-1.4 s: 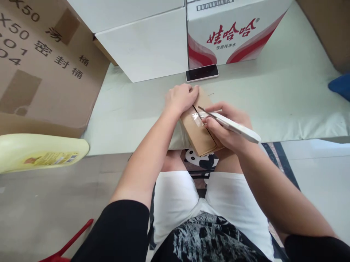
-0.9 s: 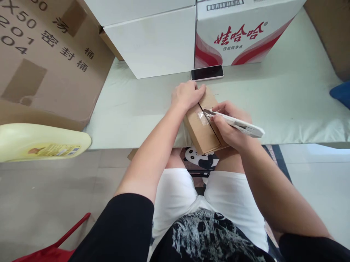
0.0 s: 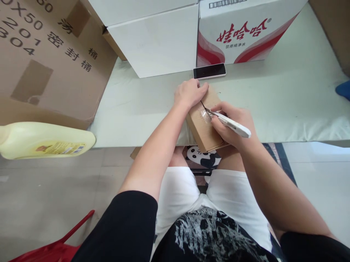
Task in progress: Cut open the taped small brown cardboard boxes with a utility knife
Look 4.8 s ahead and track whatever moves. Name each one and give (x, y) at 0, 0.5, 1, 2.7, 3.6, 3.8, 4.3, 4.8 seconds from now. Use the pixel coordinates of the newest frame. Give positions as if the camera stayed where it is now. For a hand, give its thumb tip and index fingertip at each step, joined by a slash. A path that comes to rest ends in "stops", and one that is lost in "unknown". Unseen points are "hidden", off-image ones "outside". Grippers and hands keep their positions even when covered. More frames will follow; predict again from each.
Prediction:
white utility knife: (231, 124) (235, 127) (262, 137) hidden (260, 154) (256, 154) (297, 157) hidden
small brown cardboard box: (208, 119) (208, 118) (208, 118) (221, 141) (199, 148) (194, 152) (221, 170) (247, 187)
left hand: (205, 85)/(199, 95) (204, 84)/(199, 95) (204, 84)/(199, 95) (191, 127)/(181, 126) (169, 126)/(161, 118) (159, 125)/(156, 124) (170, 149)/(163, 139) (180, 168)/(183, 159)
right hand: (212, 118)/(211, 116) (216, 124)/(217, 123) (235, 120)/(233, 120) unknown

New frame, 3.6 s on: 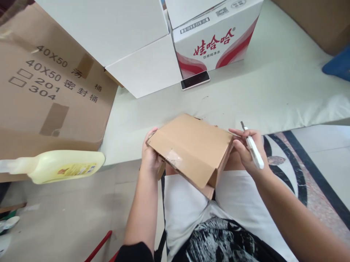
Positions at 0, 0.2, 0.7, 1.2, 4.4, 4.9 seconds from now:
white utility knife: (253, 148) (249, 149) (285, 146) hidden (236, 189) (220, 189)
small brown cardboard box: (191, 151) (188, 156) (211, 170) (236, 183) (197, 150) (200, 153)
left hand: (161, 136)/(155, 130) (152, 136)/(152, 135) (161, 156)/(157, 148) (171, 173)/(173, 164) (156, 149)/(166, 139) (160, 151)/(168, 140)
right hand: (233, 140)/(242, 138) (228, 145)/(235, 139) (258, 140)/(268, 132) unknown

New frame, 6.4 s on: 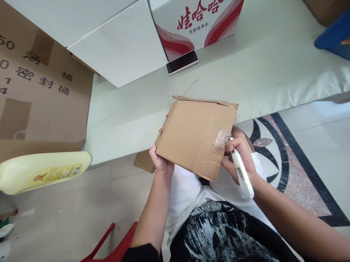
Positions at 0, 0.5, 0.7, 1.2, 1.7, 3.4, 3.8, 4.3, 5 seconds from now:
white utility knife: (241, 169) (240, 167) (239, 166) (238, 166) (228, 172) (271, 137) hidden hidden (236, 84)
small brown cardboard box: (196, 137) (197, 136) (197, 137) (197, 137) (190, 138) (189, 121) (214, 110) (226, 64) outside
left hand: (153, 143)/(163, 132) (155, 143)/(164, 134) (155, 143)/(164, 135) (155, 142)/(164, 133) (147, 143)/(160, 133) (154, 124)/(151, 121) (169, 119)/(171, 116) (178, 125)/(175, 118) (179, 127)/(177, 118)
right hand: (216, 157)/(228, 155) (219, 153)/(228, 153) (220, 152)/(229, 152) (218, 152)/(228, 152) (208, 159)/(219, 155) (251, 125)/(266, 118) unknown

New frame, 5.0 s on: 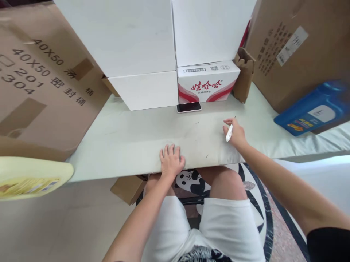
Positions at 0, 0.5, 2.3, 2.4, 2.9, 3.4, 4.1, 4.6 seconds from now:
white utility knife: (230, 132) (198, 139) (112, 97) (109, 97) (105, 118) (183, 157) (199, 158) (205, 126)
small brown cardboard box: (111, 87) (111, 87) (104, 90) (102, 91) (89, 121) (152, 139) (176, 138) (177, 125)
left hand: (181, 156)/(179, 148) (184, 156)/(184, 151) (163, 145)/(161, 149) (162, 144)/(161, 147) (81, 162)/(88, 167) (138, 130)/(141, 130) (161, 128)/(158, 126) (155, 126)/(142, 116)
right hand: (222, 126)/(224, 122) (189, 134)/(190, 130) (114, 94)/(105, 89) (112, 96)/(101, 89) (107, 118)/(97, 117) (173, 153)/(177, 151) (192, 150)/(196, 148) (196, 119)/(206, 120)

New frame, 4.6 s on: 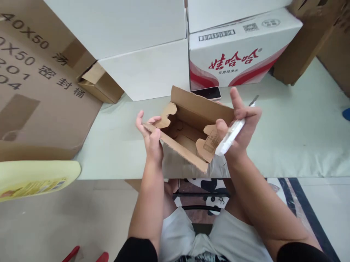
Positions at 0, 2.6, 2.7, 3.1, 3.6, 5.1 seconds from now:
white utility knife: (232, 134) hidden (271, 153) (261, 152) (253, 155) (251, 161)
small brown cardboard box: (187, 131) (205, 148) stops
left hand: (158, 128)/(142, 112) (187, 142)/(194, 129) (188, 142)/(196, 129) (193, 143)/(196, 133) stops

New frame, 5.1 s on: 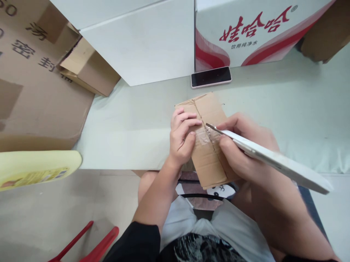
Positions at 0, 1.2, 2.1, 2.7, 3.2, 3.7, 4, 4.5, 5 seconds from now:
white utility knife: (271, 159) (276, 160) (281, 162) (250, 160) (263, 160) (304, 134) (245, 135) (284, 124) (286, 134)
small brown cardboard box: (209, 140) (208, 140) (209, 140) (207, 139) (206, 140) (182, 107) (171, 92) (179, 94) (192, 132)
right hand: (221, 138)/(218, 136) (224, 139)/(220, 138) (226, 141)/(223, 143) (217, 139)/(214, 137) (218, 143)/(217, 145) (265, 102)/(260, 107) (216, 125)/(224, 124) (257, 106)/(271, 104) (249, 123)/(253, 112)

